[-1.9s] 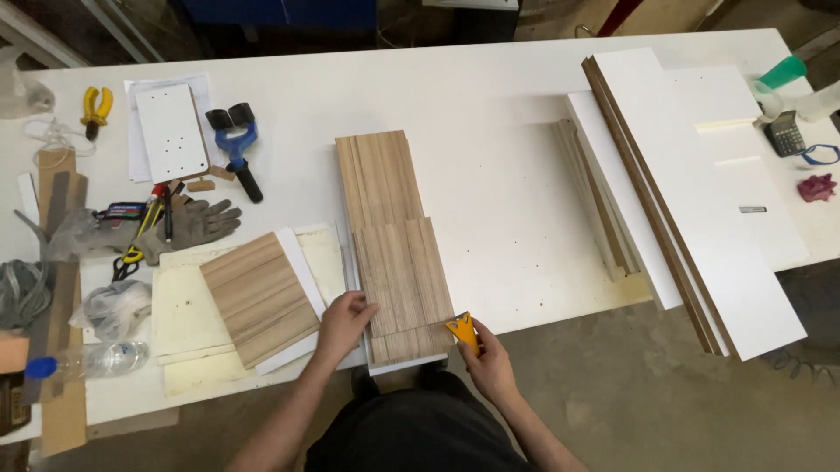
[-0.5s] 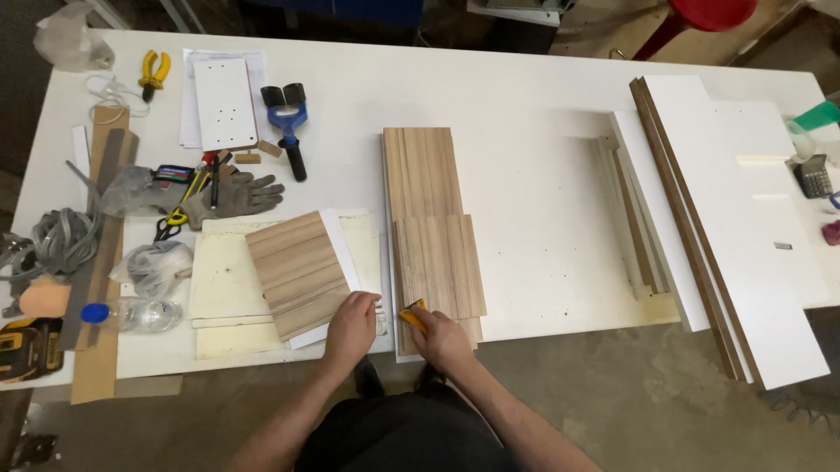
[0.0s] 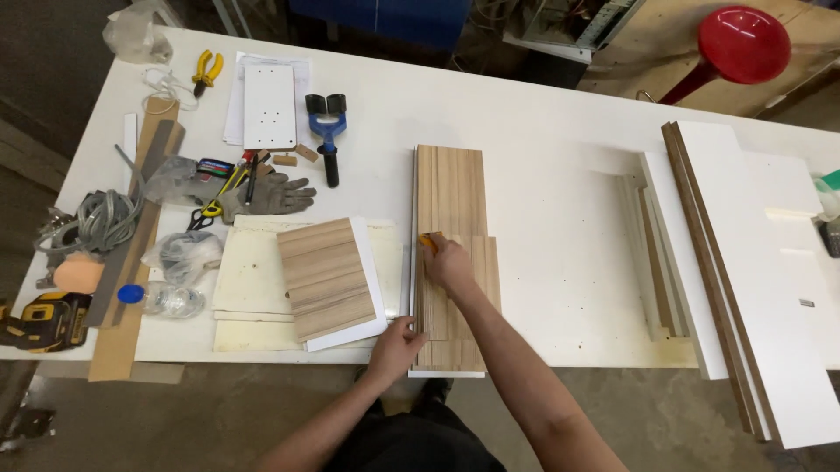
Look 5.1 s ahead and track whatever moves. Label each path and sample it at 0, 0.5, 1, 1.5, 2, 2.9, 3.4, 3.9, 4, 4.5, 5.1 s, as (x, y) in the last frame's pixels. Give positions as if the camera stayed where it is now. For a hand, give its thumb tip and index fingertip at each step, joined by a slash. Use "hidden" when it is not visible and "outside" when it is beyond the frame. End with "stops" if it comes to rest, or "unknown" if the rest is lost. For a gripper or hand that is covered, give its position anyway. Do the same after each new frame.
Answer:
yellow utility knife: (428, 243) (436, 346) (428, 233) (508, 287) (529, 279) (559, 268) (527, 319) (533, 348) (520, 355) (508, 345) (493, 262)
small wood-grain panel: (462, 287) (460, 290) (460, 290) (465, 288) (478, 278) (478, 253) (471, 290) stops
left hand: (425, 335)/(414, 320) (403, 350)/(410, 343) (402, 326)/(408, 322) (422, 279)/(416, 299) (446, 283)/(434, 279) (453, 233)/(435, 237) (459, 263)/(425, 275) (456, 293)/(451, 283) (469, 302)/(469, 274) (479, 307)/(469, 275) (475, 305)/(466, 273)
right hand: (427, 250)/(429, 240) (435, 357)/(435, 336) (428, 243)/(433, 232) (497, 297)/(504, 284) (519, 284)/(513, 284) (553, 278)/(557, 263) (513, 321)/(509, 316) (532, 355)/(539, 344) (519, 364)/(529, 348) (506, 354)/(518, 340) (495, 268)/(501, 256)

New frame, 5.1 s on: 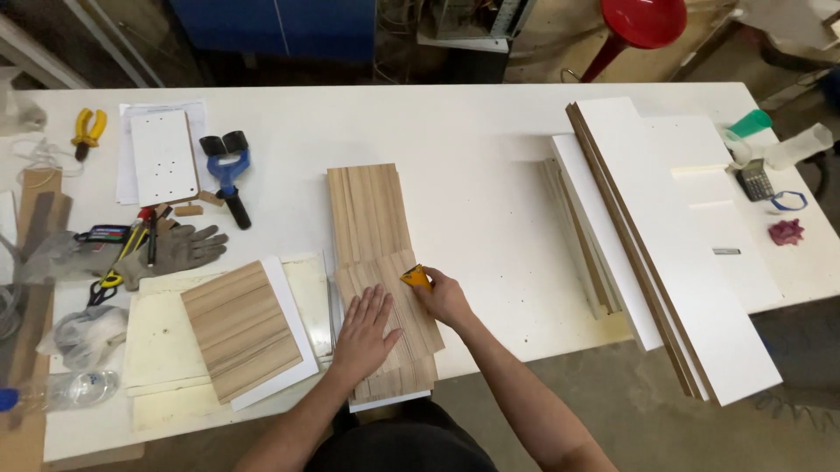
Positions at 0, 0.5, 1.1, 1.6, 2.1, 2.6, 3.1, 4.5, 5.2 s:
yellow utility knife: (416, 278) (409, 254) (439, 323) (423, 248) (469, 337) (461, 327) (357, 352) (425, 369) (436, 275)
small wood-grain panel: (390, 312) (391, 312) (389, 303) (391, 315) (394, 312) (398, 324) (283, 370) (230, 337) (230, 337)
small wood-grain panel: (411, 348) (411, 348) (411, 348) (411, 348) (411, 348) (411, 348) (411, 348) (378, 325) (386, 315)
left hand: (401, 327)/(389, 295) (403, 329)/(391, 293) (415, 311)/(416, 318) (366, 341)/(351, 359) (369, 335)/(358, 351) (367, 327)/(336, 306) (176, 334)/(188, 340) (372, 364)/(376, 316) (375, 349)/(358, 306)
right hand: (417, 284)/(425, 270) (414, 263)/(415, 249) (437, 334)/(430, 305) (409, 255)/(423, 260) (451, 344)/(453, 352) (436, 339)/(457, 337) (334, 371)/(345, 366) (418, 376)/(439, 358) (416, 276)/(433, 279)

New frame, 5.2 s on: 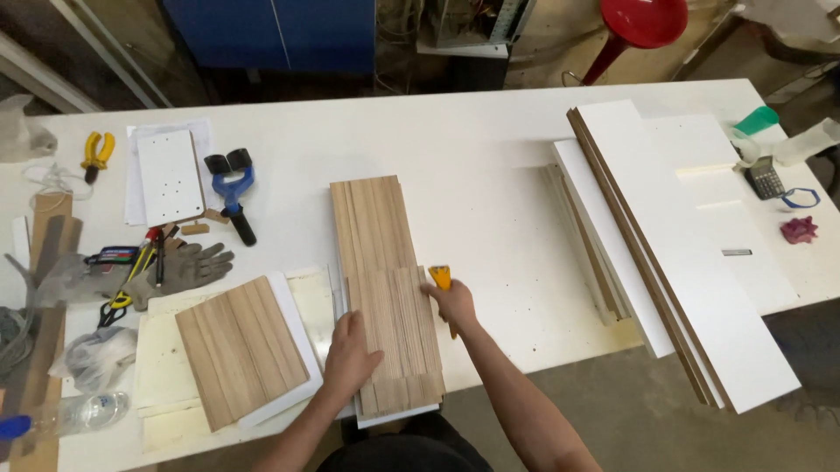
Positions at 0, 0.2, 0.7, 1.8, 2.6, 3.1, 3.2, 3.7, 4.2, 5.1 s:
yellow utility knife: (442, 281) (442, 298) (498, 278) (464, 353) (441, 358) (425, 297) (424, 288) (438, 307) (460, 298) (474, 338)
small wood-grain panel: (392, 324) (395, 320) (415, 280) (396, 323) (393, 324) (394, 324) (394, 324) (399, 324) stops
left hand: (383, 356)/(365, 313) (373, 324)/(373, 319) (328, 279)/(358, 272) (397, 355)/(388, 313) (393, 372)/(387, 320) (394, 370)/(387, 318) (395, 371)/(387, 318) (410, 311)/(404, 302) (377, 394)/(358, 428) (389, 360)/(354, 338)
right hand: (422, 283)/(439, 284) (429, 305)/(434, 308) (488, 272)/(463, 276) (465, 363)/(471, 354) (436, 368)/(449, 350) (423, 306)/(433, 290) (422, 297)/(430, 282) (440, 321)/(445, 297) (448, 299)/(456, 312) (465, 342)/(457, 337)

